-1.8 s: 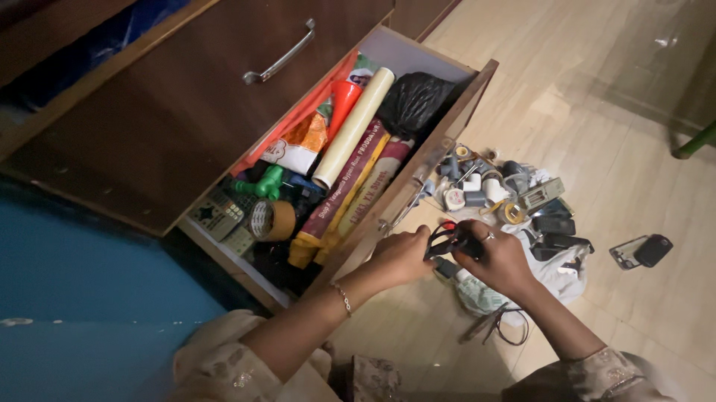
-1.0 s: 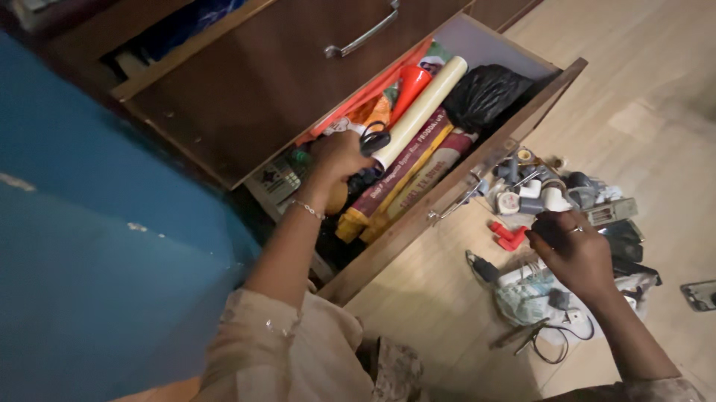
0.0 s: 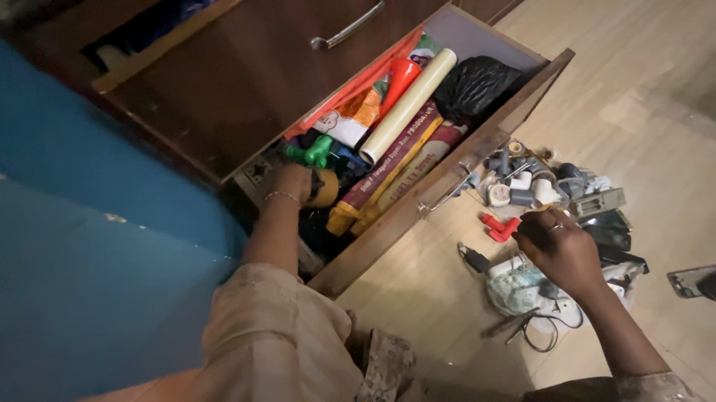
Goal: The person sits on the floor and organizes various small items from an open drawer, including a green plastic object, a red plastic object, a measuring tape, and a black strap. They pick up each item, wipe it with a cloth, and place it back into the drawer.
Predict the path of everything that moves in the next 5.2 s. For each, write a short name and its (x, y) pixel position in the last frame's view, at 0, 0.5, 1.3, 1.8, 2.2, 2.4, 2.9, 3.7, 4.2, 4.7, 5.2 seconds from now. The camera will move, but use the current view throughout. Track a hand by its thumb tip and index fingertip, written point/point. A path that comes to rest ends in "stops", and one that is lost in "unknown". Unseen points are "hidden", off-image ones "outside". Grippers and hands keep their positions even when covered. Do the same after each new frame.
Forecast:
dark wiping cloth: (534, 230) (526, 231) (515, 237) (517, 235) (518, 238) (516, 237) (557, 218) (570, 242) (528, 233) (523, 230) (517, 226)
left hand: (304, 191)/(298, 188) (314, 161)/(292, 181) (320, 186)/(304, 177) (318, 165)/(298, 148) (311, 190)/(301, 177) (317, 191)/(308, 182) (330, 172)/(323, 171) (440, 208)/(448, 158) (443, 209)/(445, 160) (444, 207)/(450, 161) (440, 200)/(451, 158)
right hand: (517, 236)/(527, 218) (511, 238)/(517, 221) (506, 246)/(510, 223) (506, 244)/(511, 221) (507, 245)/(512, 222) (507, 245)/(510, 223) (554, 219)/(555, 207) (567, 255)/(561, 232) (520, 241)/(522, 232) (498, 241)/(513, 224) (494, 238)/(498, 235)

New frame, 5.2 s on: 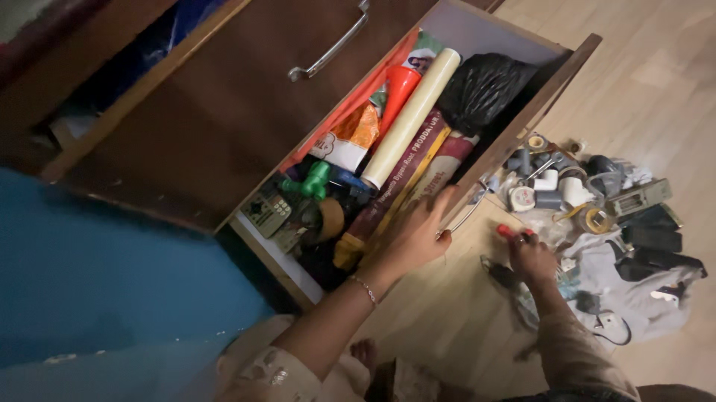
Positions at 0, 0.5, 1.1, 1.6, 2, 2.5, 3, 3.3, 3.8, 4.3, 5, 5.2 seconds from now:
dark wiping cloth: (536, 234) (528, 233) (542, 269) (545, 262) (518, 287) (520, 291) (518, 286) (522, 284) (518, 284) (536, 268) (511, 264) (505, 267)
red plastic tap: (514, 234) (503, 226) (500, 283) (502, 260) (499, 249) (491, 264) (493, 262) (494, 264) (489, 265) (488, 248) (477, 256) (475, 245)
left hand: (446, 230)/(452, 183) (444, 231)/(456, 196) (510, 270)/(487, 245) (499, 260)/(493, 229) (493, 271)/(505, 230) (477, 282)/(501, 243) (474, 281)/(503, 236) (481, 278)/(502, 239) (480, 278)/(498, 239) (485, 267)/(487, 216) (497, 277)/(486, 232) (488, 263)/(477, 219)
right hand: (511, 244)/(515, 239) (519, 235)/(522, 226) (528, 290)/(526, 269) (524, 262)/(533, 245) (518, 264)/(507, 265) (500, 288)/(499, 283) (498, 287)/(499, 279) (499, 290)/(503, 280) (499, 286)/(515, 273) (519, 269)/(525, 249) (506, 273)/(506, 256) (503, 278)/(498, 262)

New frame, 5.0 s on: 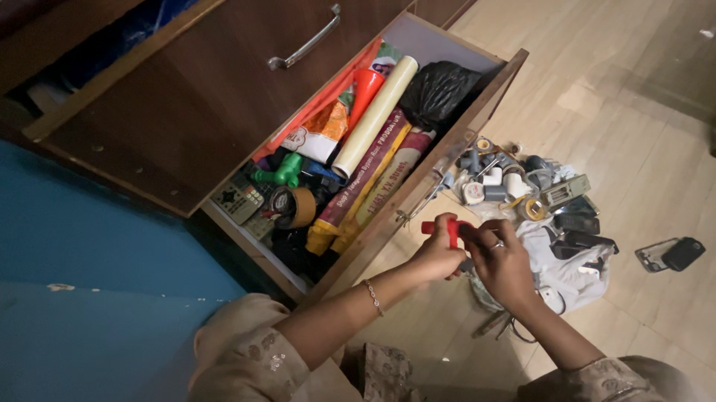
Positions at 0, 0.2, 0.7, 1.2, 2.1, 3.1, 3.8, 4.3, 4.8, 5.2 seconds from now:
dark wiping cloth: (473, 237) (468, 241) (491, 233) (486, 237) (488, 230) (477, 251) (465, 246) (471, 243) (485, 234) (502, 228)
red plastic tap: (445, 230) (442, 220) (461, 222) (456, 219) (468, 224) (455, 259) (448, 218) (456, 215) (449, 206) (458, 226)
left hand: (462, 254)/(452, 217) (454, 243)/(443, 204) (462, 246)/(464, 204) (457, 242)/(462, 204) (456, 251)/(462, 187) (447, 256)/(488, 215) (461, 232)/(449, 209) (461, 230)/(456, 220) (454, 218)/(446, 195) (457, 240)/(460, 215)
right hand: (470, 245)/(470, 229) (467, 251)/(462, 237) (497, 228)/(495, 215) (477, 238)/(481, 230) (487, 236)/(487, 220) (464, 263)/(463, 240) (450, 255)/(463, 242) (454, 249)/(462, 240) (471, 230)/(475, 224) (489, 226)/(499, 219)

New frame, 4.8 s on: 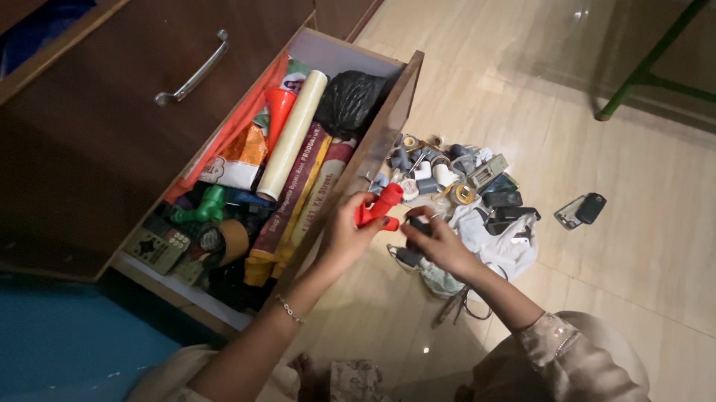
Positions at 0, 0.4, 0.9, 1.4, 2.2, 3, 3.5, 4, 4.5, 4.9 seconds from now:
dark wiping cloth: (418, 229) (430, 221) (427, 224) (432, 233) (401, 236) (417, 230) (413, 248) (419, 254) (416, 261) (410, 260)
red plastic tap: (379, 209) (391, 227) (389, 218) (395, 225) (379, 226) (396, 238) (398, 254) (402, 256) (398, 247) (392, 242)
left hand: (385, 220)/(374, 199) (393, 241)/(390, 216) (382, 235)/(389, 210) (385, 233)/(394, 195) (390, 241)/(384, 199) (397, 242)/(400, 217) (405, 271)/(390, 242) (409, 271)/(394, 243) (398, 260)/(387, 239) (397, 257)/(384, 232)
right hand: (404, 228)/(408, 221) (417, 221)/(425, 213) (412, 231)/(409, 217) (428, 209)/(425, 225) (395, 250)/(395, 223) (414, 229)/(411, 222) (407, 237)/(413, 237) (413, 238)/(419, 242) (412, 235)/(412, 251) (405, 236)/(408, 251)

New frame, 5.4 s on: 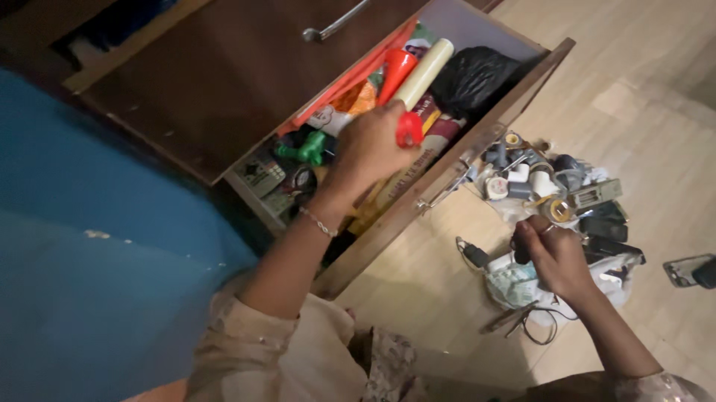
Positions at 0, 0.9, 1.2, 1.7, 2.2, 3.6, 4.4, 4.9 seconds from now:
dark wiping cloth: (521, 246) (520, 252) (574, 211) (633, 247) (590, 250) (558, 205) (514, 257) (486, 254)
red plastic tap: (408, 128) (353, 168) (356, 167) (362, 166) stops
yellow and silver measuring tape: (556, 210) (556, 210) (556, 210) (556, 210) (556, 210) (549, 202) (496, 255) (474, 228)
left hand: (413, 147)/(402, 117) (344, 148)/(341, 143) (406, 149)/(398, 152) (452, 209)/(471, 173) (443, 200)/(450, 194) (446, 204)/(442, 195) (493, 228)/(484, 210) (458, 212)/(471, 231)
right hand: (523, 225)/(521, 241) (514, 235)/(516, 243) (587, 193)/(577, 199) (650, 234)/(647, 225) (587, 237)/(585, 248) (549, 218)/(564, 193) (504, 275)/(515, 234) (473, 262)/(480, 218)

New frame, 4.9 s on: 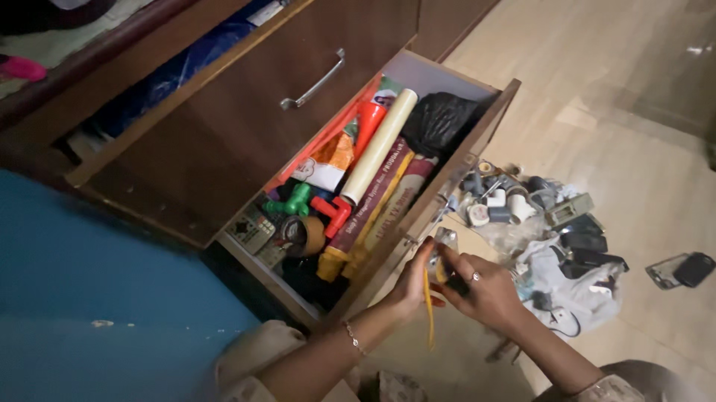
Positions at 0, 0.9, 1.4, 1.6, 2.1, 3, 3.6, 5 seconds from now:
dark wiping cloth: (455, 280) (444, 265) (458, 257) (456, 259) (442, 260) (449, 255) (466, 243) (472, 230)
left hand: (426, 242)/(443, 256) (416, 245)/(443, 268) (430, 253)/(451, 281) (432, 253)/(449, 278) (412, 232)/(438, 255) (427, 241)/(447, 268) (458, 268)/(433, 246) (445, 263)/(425, 220)
right hand: (445, 289)/(443, 247) (446, 278)/(445, 259) (468, 264)/(462, 248) (466, 273)/(461, 256) (454, 278)/(447, 265) (449, 271)/(450, 262) (468, 255)/(469, 231) (477, 239)/(479, 228)

